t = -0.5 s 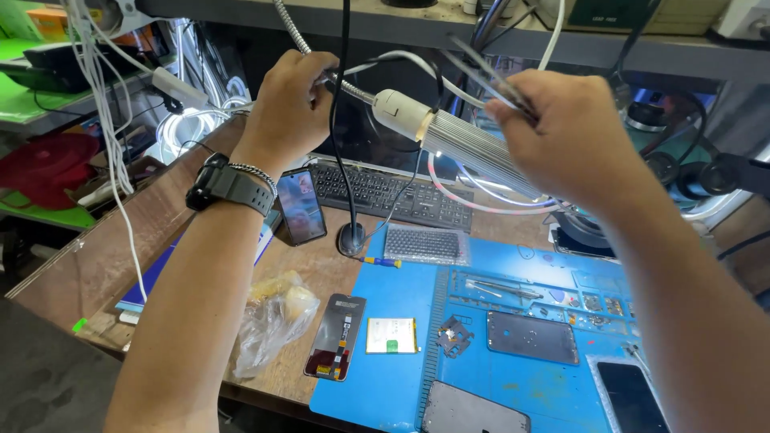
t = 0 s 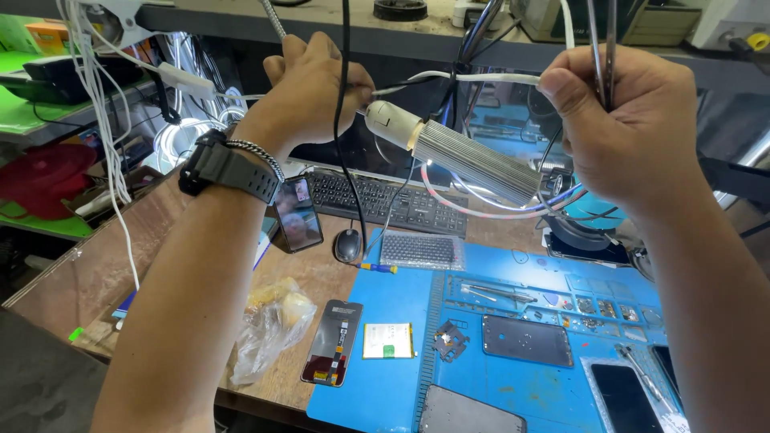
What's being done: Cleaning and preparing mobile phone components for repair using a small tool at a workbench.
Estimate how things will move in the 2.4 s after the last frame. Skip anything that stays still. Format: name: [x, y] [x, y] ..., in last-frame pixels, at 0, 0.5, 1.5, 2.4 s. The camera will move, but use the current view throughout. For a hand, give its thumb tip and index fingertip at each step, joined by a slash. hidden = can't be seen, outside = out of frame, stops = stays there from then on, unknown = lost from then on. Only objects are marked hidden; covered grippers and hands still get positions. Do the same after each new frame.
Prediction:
metal tweezers: [604, 63] [524, 137] [382, 303] [613, 229]
silver gooseneck lamp: [452, 149] [446, 161] [434, 170] [437, 169]
white cable: [475, 77] [426, 106] [505, 155] [505, 155]
long black cable: [337, 132] [337, 132] [345, 162] [501, 150]
left hand: [367, 85]/[377, 97] [338, 75]/[350, 86] [377, 149]/[361, 119] [377, 160]/[362, 109]
right hand: [545, 75]/[545, 99] [516, 153]/[512, 158] [379, 315]/[374, 308] [609, 234]/[602, 203]

